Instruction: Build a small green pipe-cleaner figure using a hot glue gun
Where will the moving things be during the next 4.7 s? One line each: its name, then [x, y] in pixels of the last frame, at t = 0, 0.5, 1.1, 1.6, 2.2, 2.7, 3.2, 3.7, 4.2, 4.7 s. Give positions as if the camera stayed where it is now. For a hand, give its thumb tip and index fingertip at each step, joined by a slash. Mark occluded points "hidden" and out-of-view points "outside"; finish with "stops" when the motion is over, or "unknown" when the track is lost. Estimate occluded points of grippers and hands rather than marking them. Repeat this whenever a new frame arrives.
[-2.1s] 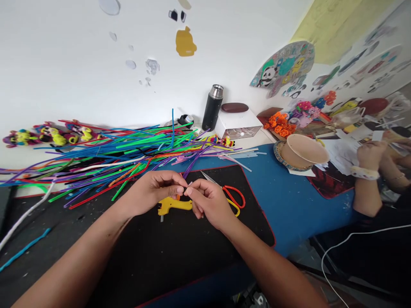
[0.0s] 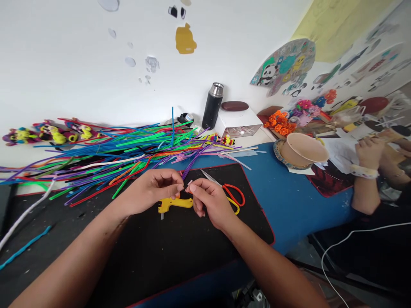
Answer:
left hand: [187, 188]/[181, 193] [188, 191]/[182, 194] [188, 186]/[185, 192] [188, 187]/[188, 187] [188, 189]/[189, 187] [187, 191]/[189, 188] [187, 185]/[184, 186] [190, 187]/[185, 189] stops

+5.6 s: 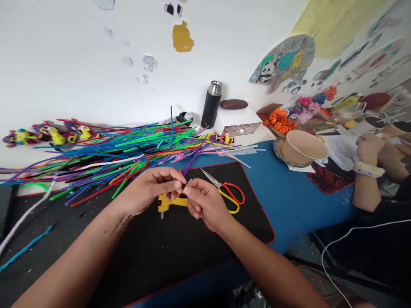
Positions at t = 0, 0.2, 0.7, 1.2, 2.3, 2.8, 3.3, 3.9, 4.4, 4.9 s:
tiny black pipe-cleaner piece: [183, 186] [183, 186] [182, 189] [181, 187] [166, 207] [155, 215] [147, 223] [144, 225] [141, 227] [140, 230]
left hand: [185, 185]/[184, 184] [185, 185]/[185, 184] [186, 186]/[181, 190] [183, 185]/[179, 188] [168, 210]/[165, 210] [156, 217]/[153, 218] [145, 224]/[145, 226] [143, 225]/[146, 224] [140, 227]/[141, 229] [138, 229]/[140, 231]
right hand: [184, 187]/[186, 194] [185, 187]/[188, 193] [181, 190]/[185, 196] [181, 188]/[182, 194] [168, 206]/[173, 210] [159, 216]/[162, 219] [151, 224]/[153, 227] [148, 228]/[149, 231] [145, 229]/[146, 233] [143, 231]/[145, 236]

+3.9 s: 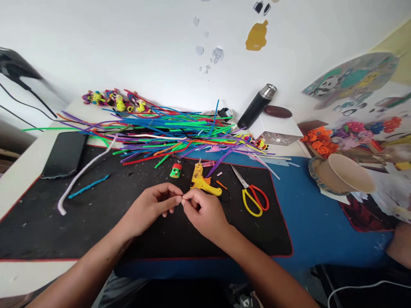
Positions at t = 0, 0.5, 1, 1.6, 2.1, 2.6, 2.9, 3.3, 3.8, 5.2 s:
tiny black pipe-cleaner piece: [182, 198] [180, 199] [179, 201] [176, 204] [175, 205] [172, 205] [170, 205] [168, 203] [163, 200] [153, 188]
left hand: [186, 198]/[182, 198] [183, 198]/[179, 201] [180, 200]/[177, 202] [180, 205]/[174, 207] [178, 204]/[172, 207] [175, 203]/[168, 208] [173, 204]/[167, 208] [171, 205]/[165, 206] [164, 200]/[162, 202] [154, 190]/[153, 186]
right hand: [184, 202]/[183, 205] [183, 202]/[182, 205] [181, 203]/[181, 208] [178, 207]/[177, 210] [176, 207]/[176, 210] [173, 207]/[174, 209] [172, 207]/[172, 209] [171, 205]/[171, 208] [166, 201]/[168, 205] [181, 183]/[178, 185]

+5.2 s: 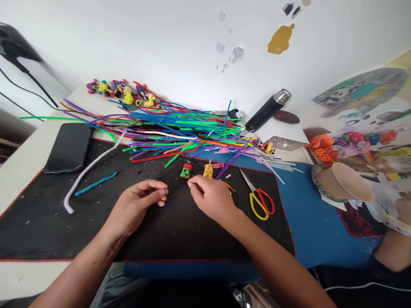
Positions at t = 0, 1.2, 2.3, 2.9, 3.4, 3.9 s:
yellow hot glue gun: [209, 174] [226, 171] [241, 157] [237, 162] stops
tiny black pipe-cleaner piece: [168, 189] [192, 150] [210, 144] [213, 147] stops
left hand: [170, 192]/[166, 187] [198, 151]/[186, 148] [216, 142]/[202, 136] [221, 148]/[206, 141] stops
right hand: [192, 184]/[188, 186] [229, 181]/[228, 175] [241, 158]/[224, 167] [235, 163]/[220, 180] [236, 164]/[222, 182] [236, 163]/[223, 183]

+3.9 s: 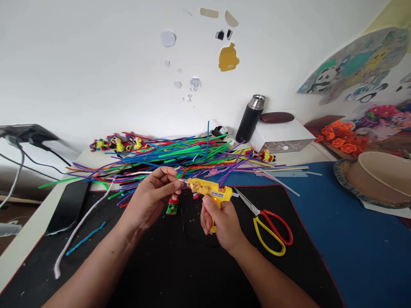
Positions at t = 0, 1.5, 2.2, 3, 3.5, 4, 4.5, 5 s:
yellow hot glue gun: [209, 191] [211, 190] [211, 190] [223, 186] [199, 214] [203, 219] [176, 238] [176, 238]
tiny black pipe-cleaner piece: [180, 181] [181, 181] [181, 182] [166, 180] [145, 215] [161, 218] [163, 218] [167, 224]
left hand: [184, 183]/[176, 175] [183, 183]/[176, 173] [184, 182]/[177, 173] [166, 180]/[159, 170] [145, 216]/[137, 206] [161, 219]/[156, 207] [162, 218]/[157, 208] [162, 229]/[167, 220]
right hand: [205, 194]/[204, 217] [204, 194]/[207, 221] [204, 193]/[207, 221] [211, 184]/[205, 203] [194, 210]/[196, 206] [208, 214]/[210, 205] [202, 220]/[201, 219] [175, 236]/[176, 227]

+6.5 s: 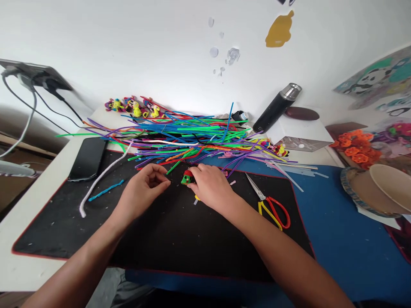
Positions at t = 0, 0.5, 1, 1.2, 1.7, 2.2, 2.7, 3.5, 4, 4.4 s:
small green pipe-cleaner figure with red hat: [187, 177] [184, 177] [181, 180] stops
left hand: [172, 181]/[165, 174] [174, 182]/[170, 176] [172, 182]/[168, 178] [172, 183]/[169, 179] [173, 184]/[169, 182] [172, 184]/[170, 185] stops
right hand: [189, 185]/[191, 176] [185, 182]/[190, 178] [181, 185]/[187, 179] stops

